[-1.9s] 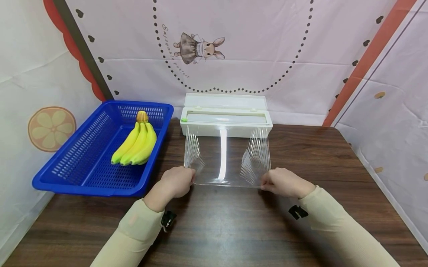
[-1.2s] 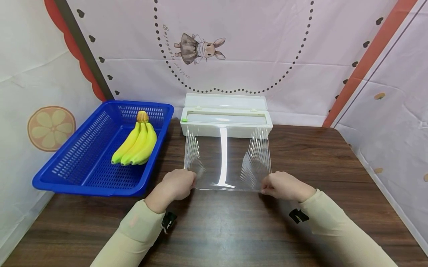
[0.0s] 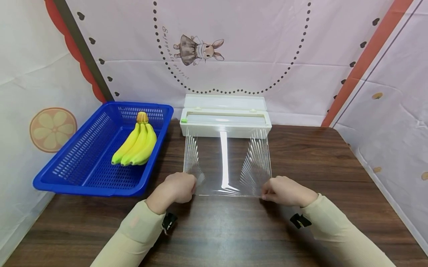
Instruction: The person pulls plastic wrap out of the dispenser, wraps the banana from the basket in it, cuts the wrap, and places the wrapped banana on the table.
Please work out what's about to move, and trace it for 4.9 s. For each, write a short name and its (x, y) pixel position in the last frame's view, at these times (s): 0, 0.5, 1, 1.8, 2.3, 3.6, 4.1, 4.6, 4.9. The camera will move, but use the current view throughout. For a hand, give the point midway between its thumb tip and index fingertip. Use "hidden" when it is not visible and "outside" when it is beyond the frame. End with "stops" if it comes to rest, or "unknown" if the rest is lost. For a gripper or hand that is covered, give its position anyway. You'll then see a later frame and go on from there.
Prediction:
left hand: (186, 195) (186, 197) (184, 198) (185, 197) (185, 196) (187, 199) (187, 199) (189, 197) (193, 188)

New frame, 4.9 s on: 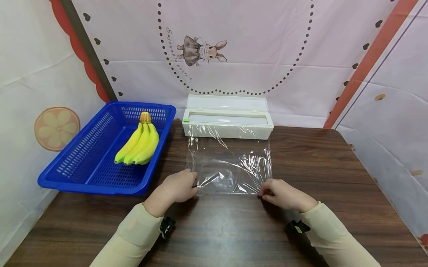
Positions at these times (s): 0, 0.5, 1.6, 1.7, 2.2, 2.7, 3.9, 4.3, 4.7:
left hand: (195, 188) (198, 175) (197, 162) (196, 161) (195, 154) (194, 148) (189, 133) (186, 130) (182, 125)

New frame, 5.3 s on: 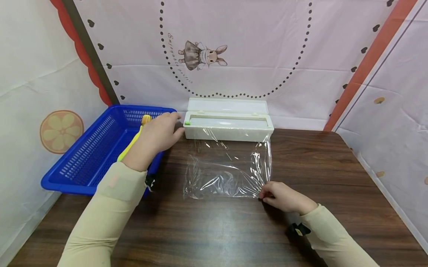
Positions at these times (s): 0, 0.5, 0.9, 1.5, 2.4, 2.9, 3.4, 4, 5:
bunch of yellow bananas: (132, 145) (132, 145) (132, 145) (132, 145) (132, 145) (132, 145) (132, 145) (145, 145) (145, 145)
left hand: (178, 123) (173, 120) (171, 119) (164, 117) (154, 115) (150, 113) (148, 113) (148, 117) (145, 119)

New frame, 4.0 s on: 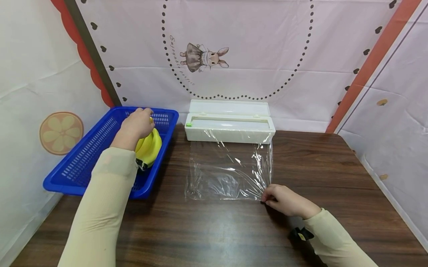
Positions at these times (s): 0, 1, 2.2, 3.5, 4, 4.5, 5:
bunch of yellow bananas: (146, 147) (146, 147) (143, 149) (146, 144) (147, 139) (150, 134) (153, 131)
left hand: (150, 118) (147, 121) (144, 126) (143, 119) (144, 114) (146, 110) (149, 104)

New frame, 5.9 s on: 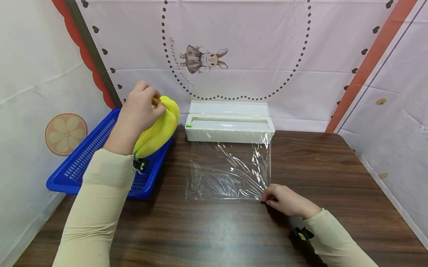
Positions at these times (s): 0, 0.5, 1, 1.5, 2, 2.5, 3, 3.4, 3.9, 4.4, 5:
bunch of yellow bananas: (158, 128) (164, 127) (172, 128) (180, 128) (190, 129) (197, 133) (202, 137) (205, 140) (212, 145) (218, 149) (224, 155)
left hand: (155, 102) (162, 101) (170, 102) (180, 102) (190, 104) (197, 109) (203, 114) (206, 118) (212, 123) (220, 129) (227, 137)

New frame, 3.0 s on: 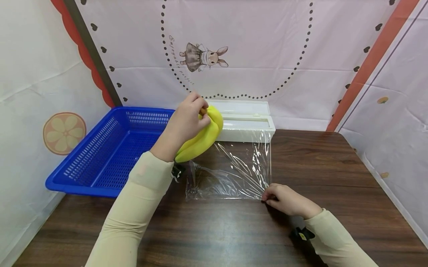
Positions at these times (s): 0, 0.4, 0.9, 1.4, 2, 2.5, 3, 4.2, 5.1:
bunch of yellow bananas: (202, 136) (205, 139) (211, 144) (218, 148) (224, 154) (226, 155) (228, 157) (230, 152) (229, 150)
clear plastic wrap sheet: (229, 166) (229, 166) (230, 166) (230, 167) (232, 169) (234, 170) (234, 172) (243, 179) (244, 181)
left hand: (202, 113) (206, 117) (212, 122) (220, 128) (227, 136) (230, 139) (240, 140) (260, 151) (257, 154)

